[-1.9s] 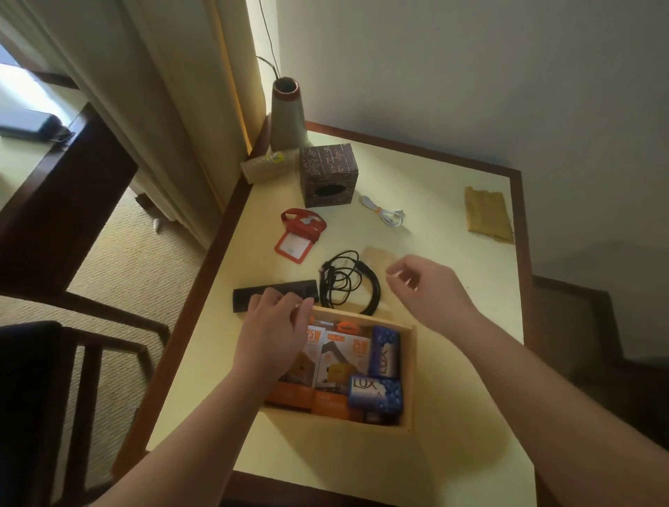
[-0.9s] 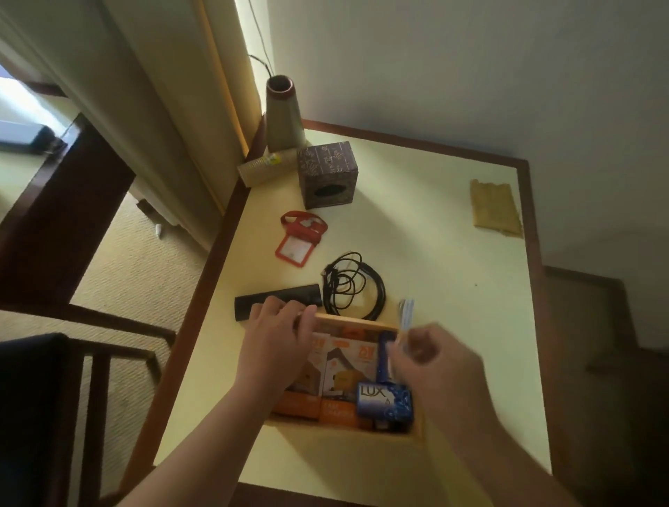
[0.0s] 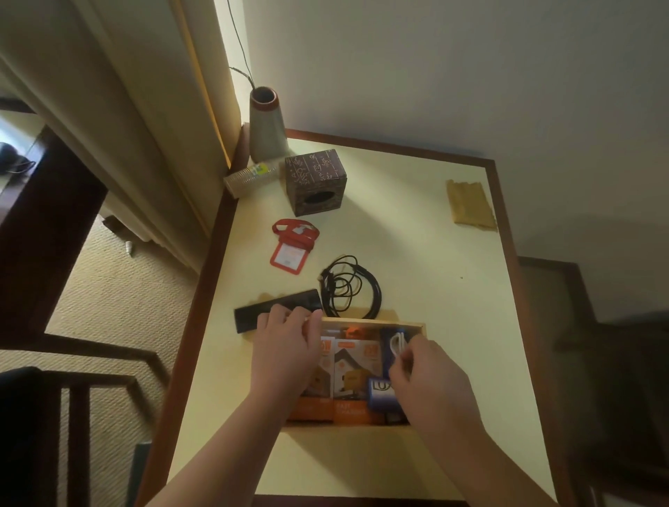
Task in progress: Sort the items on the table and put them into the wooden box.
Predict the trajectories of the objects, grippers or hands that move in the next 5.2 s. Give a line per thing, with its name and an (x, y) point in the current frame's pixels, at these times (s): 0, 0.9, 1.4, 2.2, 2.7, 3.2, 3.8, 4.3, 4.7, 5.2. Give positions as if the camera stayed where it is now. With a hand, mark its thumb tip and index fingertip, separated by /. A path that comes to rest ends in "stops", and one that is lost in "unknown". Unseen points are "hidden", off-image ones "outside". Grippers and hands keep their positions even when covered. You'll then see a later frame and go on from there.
white coiled cable: (398, 350) (413, 384) stops
black multi-head cable: (349, 289) (342, 289) (391, 280) hidden hidden hidden hidden hidden hidden hidden
left hand: (315, 315)/(309, 317) (315, 314)/(310, 319) (340, 314)/(317, 284) outside unknown
right hand: (392, 357)/(400, 358) (351, 283)/(345, 276) (415, 225)/(411, 228) unknown

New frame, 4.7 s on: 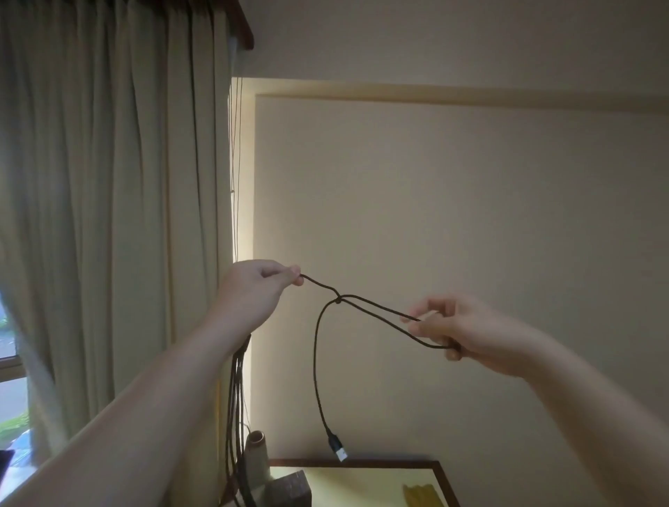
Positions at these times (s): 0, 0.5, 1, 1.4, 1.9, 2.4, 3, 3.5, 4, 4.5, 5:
black multi-head cable: (338, 298) (340, 325) (329, 321) (348, 330) (347, 384) (417, 462) (316, 441) (354, 361) (347, 358) (352, 336) (343, 332)
left hand: (300, 263)/(305, 280) (324, 260)/(329, 278) (253, 281)/(257, 296) (270, 296)/(271, 313) (312, 347)/(315, 357) (430, 458)/(412, 451) (348, 439)/(341, 441) (357, 354)/(352, 344) (347, 335)/(326, 366) (329, 311)/(304, 337) (336, 306)/(299, 325)
right hand: (409, 330)/(410, 329) (426, 320)/(415, 322) (505, 388)/(506, 389) (518, 352)/(532, 357) (429, 376)/(428, 391) (373, 316)/(401, 346) (460, 395)/(475, 405) (353, 387)/(348, 382) (359, 354)/(363, 376) (388, 336)/(399, 355) (412, 338)/(415, 353)

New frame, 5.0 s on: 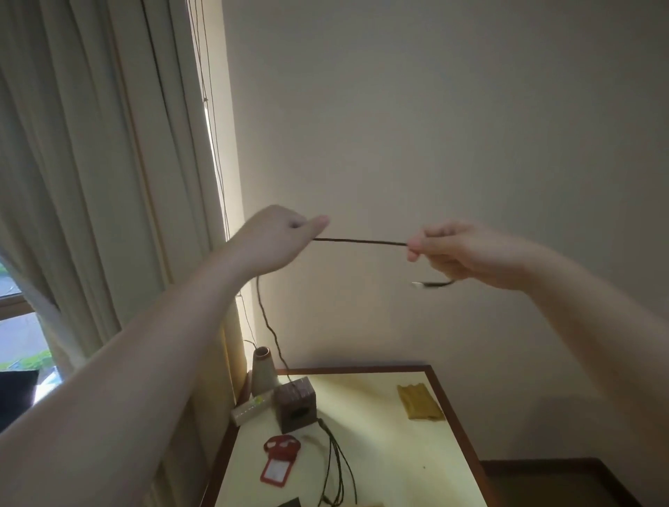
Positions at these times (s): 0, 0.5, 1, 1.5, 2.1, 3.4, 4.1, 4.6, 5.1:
black multi-head cable: (334, 240) (356, 244) (374, 260) (385, 255) (411, 275) (398, 287) (394, 421) (389, 461) outside
left hand: (327, 214)/(286, 235) (341, 207)/(319, 241) (359, 237)/(344, 275) (376, 228)/(367, 266) (365, 210)/(352, 252) (394, 304)/(397, 329) (382, 400)/(388, 419) (332, 444)/(335, 433) (337, 478)/(351, 496)
right hand: (409, 243)/(412, 259) (393, 273)/(403, 302) (381, 255)/(399, 283) (382, 241)/(392, 271) (384, 245)/(410, 283) (388, 249)/(382, 263) (386, 384)/(410, 410) (362, 435)/(386, 461) (340, 466)/(335, 483)

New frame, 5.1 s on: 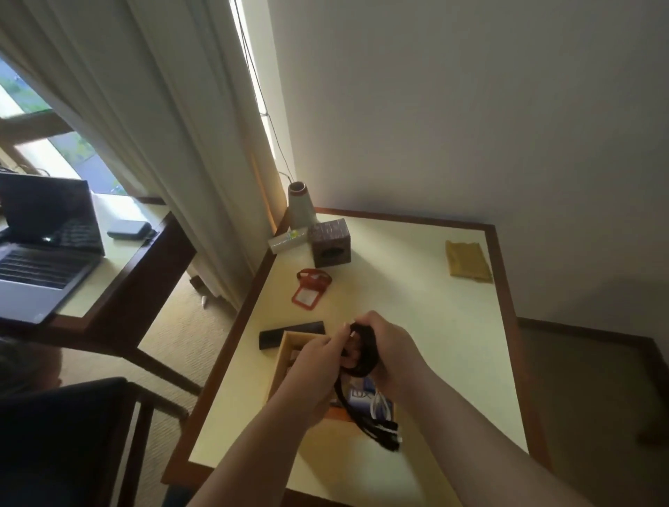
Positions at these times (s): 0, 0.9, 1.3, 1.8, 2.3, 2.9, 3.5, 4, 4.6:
black multi-head cable: (361, 361) (329, 389) (331, 397) (319, 398) stops
stack of paper cups: (289, 239) (289, 239) (289, 239) (283, 239) (270, 256) (317, 366) (315, 353) (323, 354) (323, 354)
left hand: (347, 328)/(361, 344) (316, 381)/(312, 362) (312, 398)/(319, 359) (294, 357)/(288, 329) (290, 367)/(274, 325) (284, 359)/(278, 328) (282, 360)/(275, 327) (282, 355)/(272, 326) (281, 353)/(277, 326)
right hand: (352, 318)/(346, 331) (338, 397)/(333, 394) (340, 338)/(337, 341) (276, 259)/(267, 245) (268, 261)/(263, 248) (311, 376)/(308, 336) (312, 318)/(312, 319) (292, 290)/(326, 281) (320, 304)/(322, 283)

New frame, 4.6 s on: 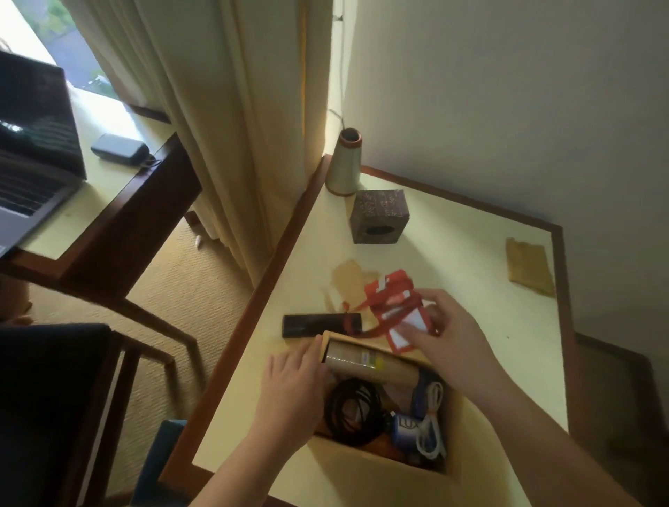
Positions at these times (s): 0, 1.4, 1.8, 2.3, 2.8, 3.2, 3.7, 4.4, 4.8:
red badge holder with lanyard: (399, 314) outside (575, 212) (543, 173) (434, 344) (375, 383) (355, 407) (446, 201) (446, 201)
long black case: (321, 324) (321, 324) (321, 324) (321, 324) (321, 324) (321, 324) (321, 324) (330, 316) (384, 369)
left hand: (326, 364)/(322, 326) outside outside (646, 342)/(627, 396) (502, 364)/(458, 366) (390, 422)/(388, 409) (358, 421)/(353, 400) (320, 396)/(309, 368) (309, 389)/(311, 378)

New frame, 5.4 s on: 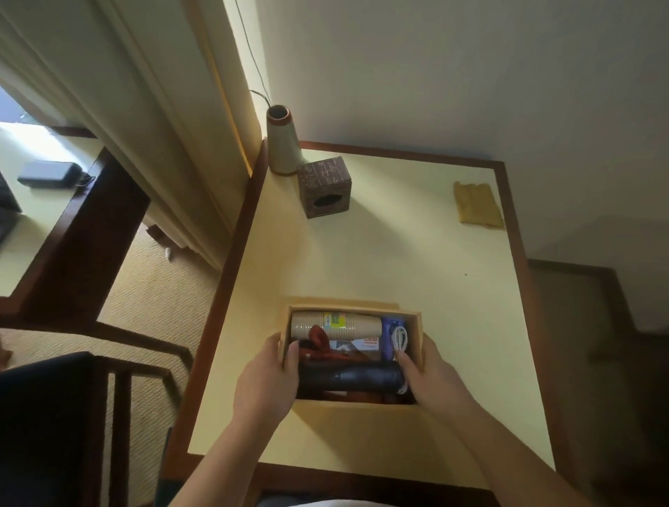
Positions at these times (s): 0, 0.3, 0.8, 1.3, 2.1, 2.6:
wooden box: (351, 358) (368, 328) (440, 158) (409, 155) (402, 150) (402, 150)
left hand: (295, 341)/(281, 330) (304, 311)/(308, 320) (395, 160)/(385, 142) (387, 151)/(356, 136) (325, 195)/(312, 180) (305, 188)/(304, 181)
right hand: (400, 350)/(414, 330) (428, 318)/(419, 321) (498, 153)/(497, 155) (455, 152)/(453, 148) (351, 205)/(348, 175) (334, 191)/(337, 168)

